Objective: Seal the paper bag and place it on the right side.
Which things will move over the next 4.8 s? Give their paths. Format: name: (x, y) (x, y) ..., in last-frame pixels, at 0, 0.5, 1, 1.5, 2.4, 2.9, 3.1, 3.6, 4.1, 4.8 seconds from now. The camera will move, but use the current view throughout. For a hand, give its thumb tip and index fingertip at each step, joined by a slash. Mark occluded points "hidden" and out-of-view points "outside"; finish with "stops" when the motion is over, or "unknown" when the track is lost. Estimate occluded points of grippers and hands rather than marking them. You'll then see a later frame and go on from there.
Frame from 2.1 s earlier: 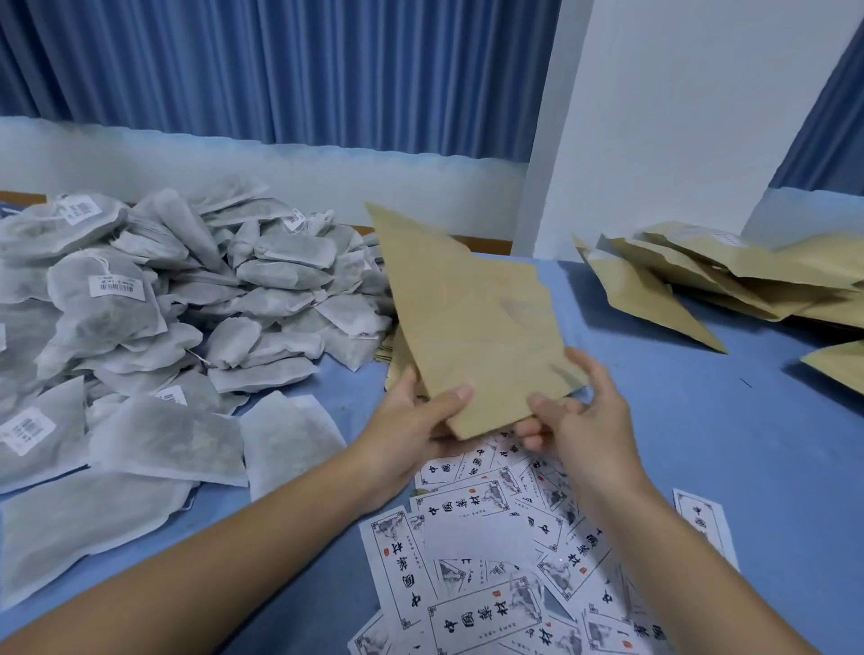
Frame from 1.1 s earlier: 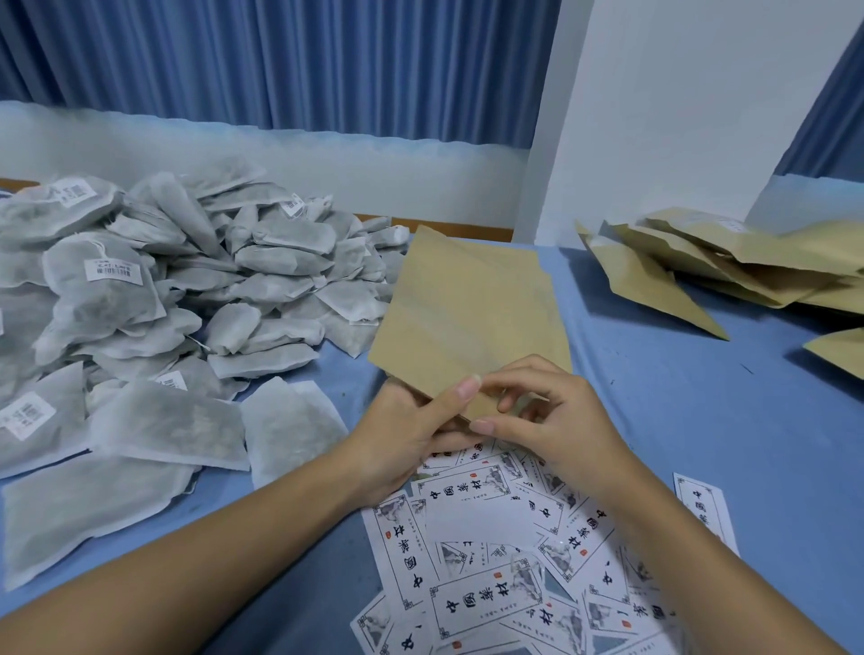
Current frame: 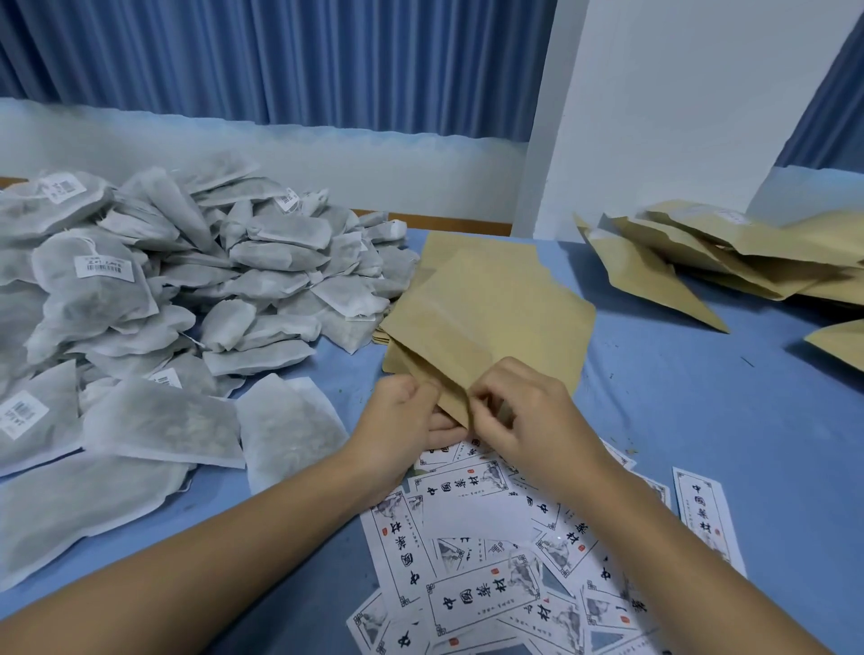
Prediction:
kraft paper bag: (489, 338) (452, 291) (522, 324) (489, 324) (477, 342) (494, 345) (506, 344) (506, 336) (491, 310) (465, 288)
left hand: (441, 382)/(465, 407) (381, 284)/(399, 284) (496, 406)/(505, 355) (448, 372)/(468, 361) (500, 380)/(501, 388) (492, 383)/(498, 396) (490, 384)/(496, 400) (466, 385)/(471, 420) (431, 360)/(437, 364) (497, 288)/(494, 285)
right hand: (476, 400)/(478, 405) (597, 345)/(585, 358) (506, 375)/(503, 396) (515, 386)/(511, 378) (490, 414)/(478, 399) (491, 415)/(488, 396) (492, 405)/(491, 401) (488, 383)/(502, 392) (506, 357)/(499, 358) (544, 296)/(528, 263)

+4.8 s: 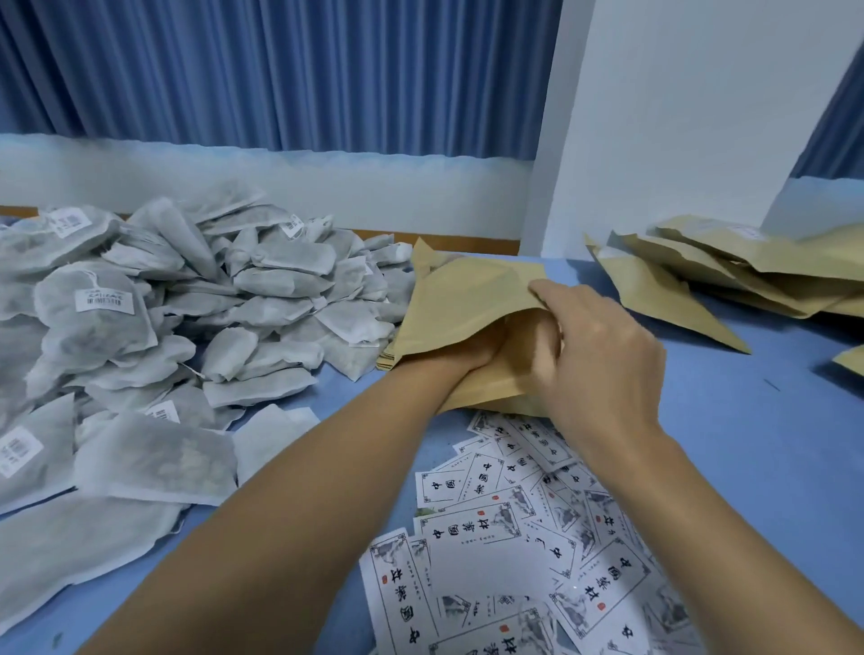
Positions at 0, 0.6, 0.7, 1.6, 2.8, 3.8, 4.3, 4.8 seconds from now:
kraft paper bag: (470, 313) (453, 344) (445, 327) (461, 331) (476, 320) (461, 335) (449, 328) (444, 339)
white herb sachet: (270, 436) (270, 436) (270, 436) (270, 436) (270, 436) (355, 447) (464, 412) hidden
left hand: (504, 311)/(501, 308) (483, 448)/(472, 421) (465, 436)/(465, 407) (509, 491)/(460, 462) (526, 339)/(536, 342) (387, 464)/(409, 395) (450, 400)/(469, 383) (456, 371)/(461, 354)
right hand: (551, 323)/(533, 288) (519, 374)/(501, 323) (520, 375)/(505, 320) (530, 420)/(488, 336) (551, 404)/(515, 323) (516, 392)/(489, 343) (508, 389)/(481, 339) (529, 418)/(487, 338)

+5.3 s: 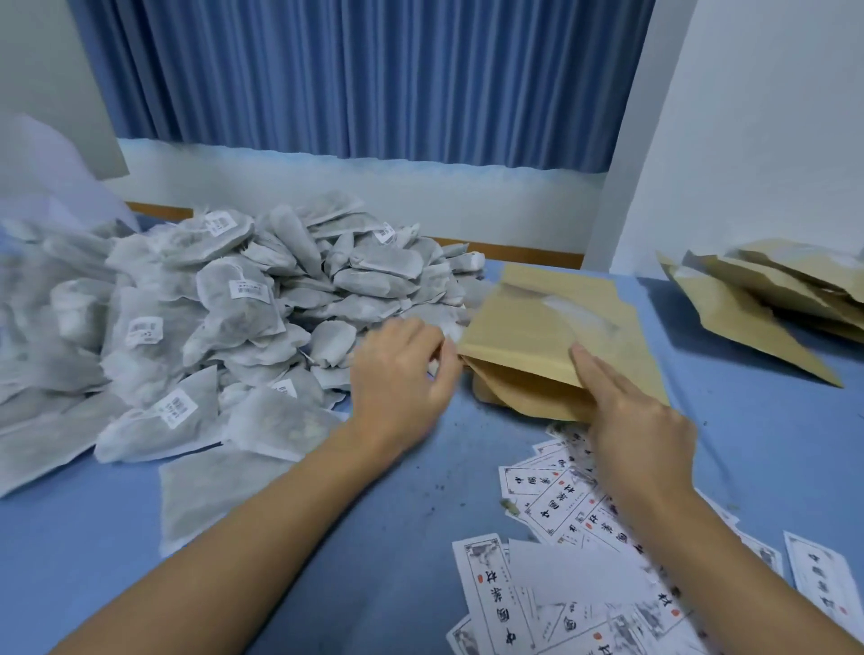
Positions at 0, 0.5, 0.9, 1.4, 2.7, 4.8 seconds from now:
white herb sachet: (435, 362) (422, 329) (511, 385) (521, 439) hidden hidden
left hand: (443, 338)/(436, 354) (435, 345)/(425, 336) (504, 379)/(527, 366) (525, 393)/(518, 405) (528, 389)/(538, 391) (582, 425)/(575, 422)

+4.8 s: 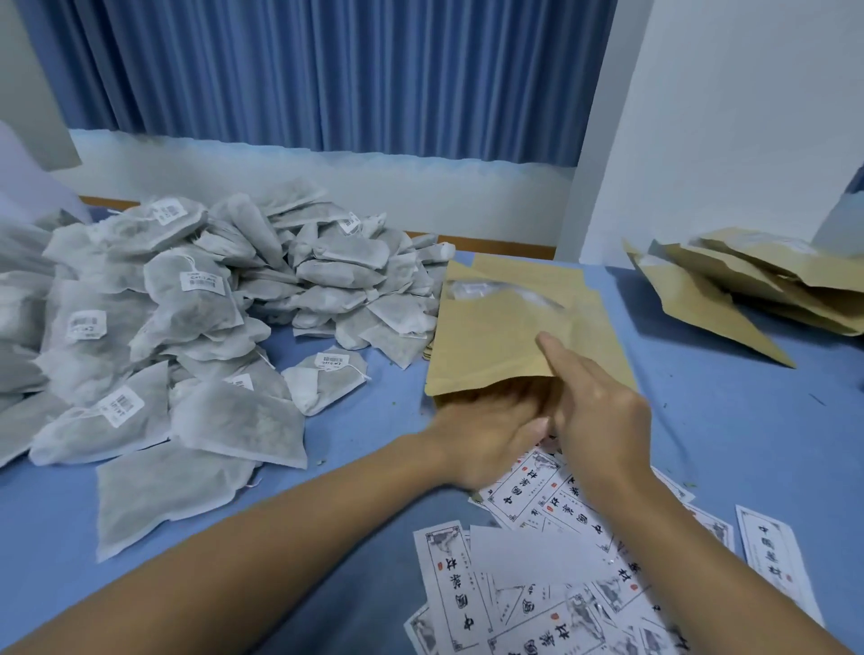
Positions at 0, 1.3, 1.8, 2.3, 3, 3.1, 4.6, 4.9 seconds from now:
kraft paper bag: (506, 331) (498, 320) (505, 323) (512, 326) (514, 334) (515, 333) (517, 315) (544, 324)
white herb sachet with tag: (367, 328) (517, 390) hidden hidden hidden hidden hidden hidden
white herb sachet: (324, 381) (324, 381) (324, 381) (324, 381) (316, 400) (394, 385) hidden hidden
left hand: (543, 409)/(538, 408) (504, 420)/(480, 418) unknown

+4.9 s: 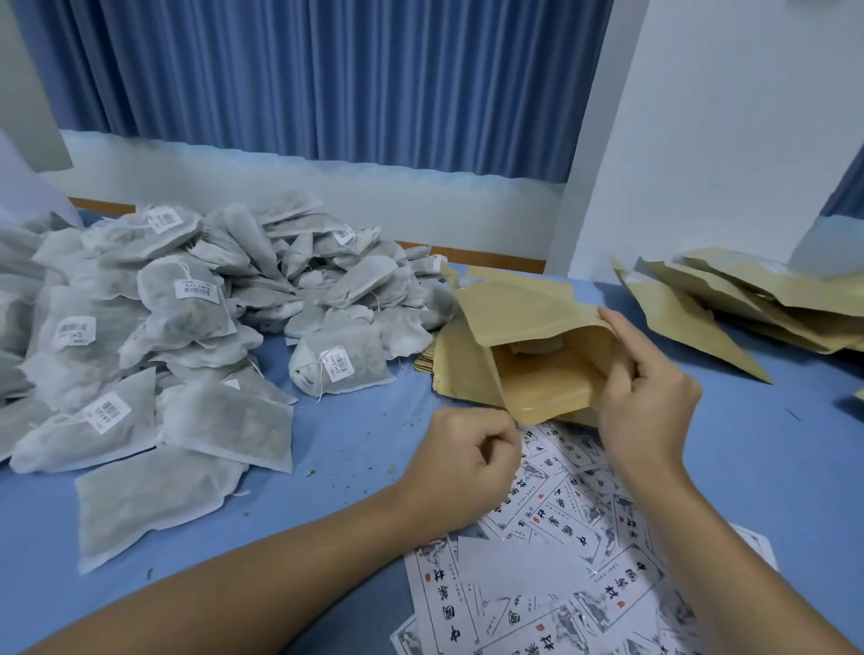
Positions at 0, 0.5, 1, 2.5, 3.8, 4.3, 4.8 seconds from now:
kraft paper bag: (533, 338) (506, 344) (524, 348) (497, 362) (535, 369) (547, 369) (561, 370)
left hand: (500, 442)/(516, 461) (471, 347)/(501, 353) (396, 335)/(439, 348) (541, 396)/(534, 416) (528, 399)/(517, 388) (523, 391)/(516, 388) (527, 394)/(525, 389)
right hand: (625, 361)/(600, 309) (570, 360)/(585, 332) (593, 389)/(589, 397) (548, 398)/(548, 410) (543, 400)/(546, 423) (550, 396)/(552, 413) (541, 398)/(540, 395)

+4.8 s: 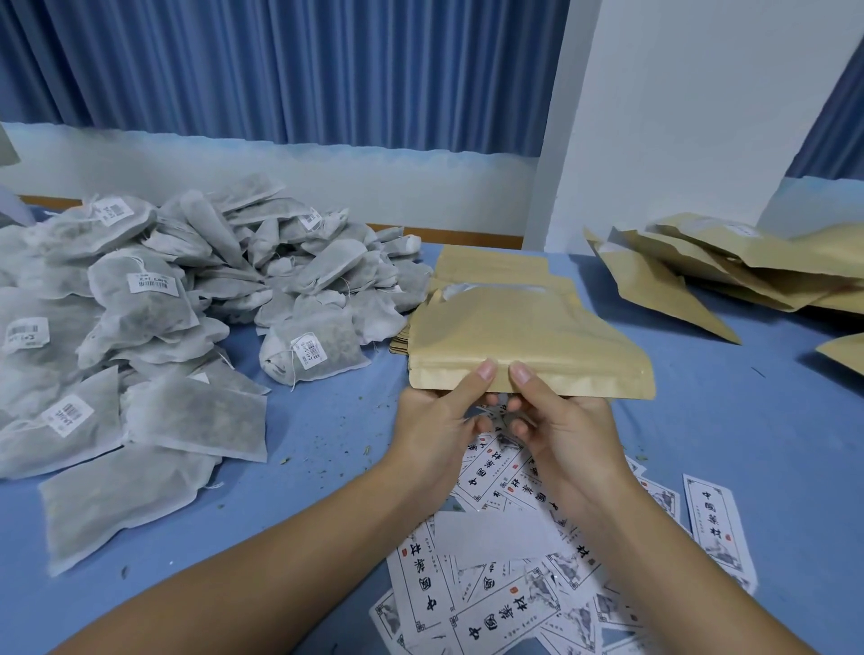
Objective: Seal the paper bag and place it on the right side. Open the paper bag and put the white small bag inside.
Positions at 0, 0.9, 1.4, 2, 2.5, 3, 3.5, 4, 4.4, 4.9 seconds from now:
kraft paper bag: (521, 342) (526, 341) (529, 343) (527, 345) (565, 315) (733, 217) (759, 237) stops
kraft paper bag with label: (578, 322) (578, 322) (578, 322) (578, 322) (578, 322) (578, 322) (538, 322) (519, 335) (513, 340) (537, 331)
left hand: (495, 368)/(495, 363) (474, 359)/(471, 367) (468, 355)/(487, 374) (481, 373)/(493, 399) (515, 364)/(507, 316) (616, 267)/(591, 261) (531, 406)/(517, 341) (493, 360)/(475, 353) (460, 384)/(461, 368) (472, 366)/(507, 342)
right hand: (509, 372)/(509, 368) (537, 361)/(543, 358) (514, 370)/(514, 369) (546, 362)/(532, 363) (590, 361)/(597, 330) (677, 267)/(675, 273) (578, 375)/(560, 364) (509, 385)/(517, 368) (517, 375)/(521, 381) (539, 366)/(516, 353)

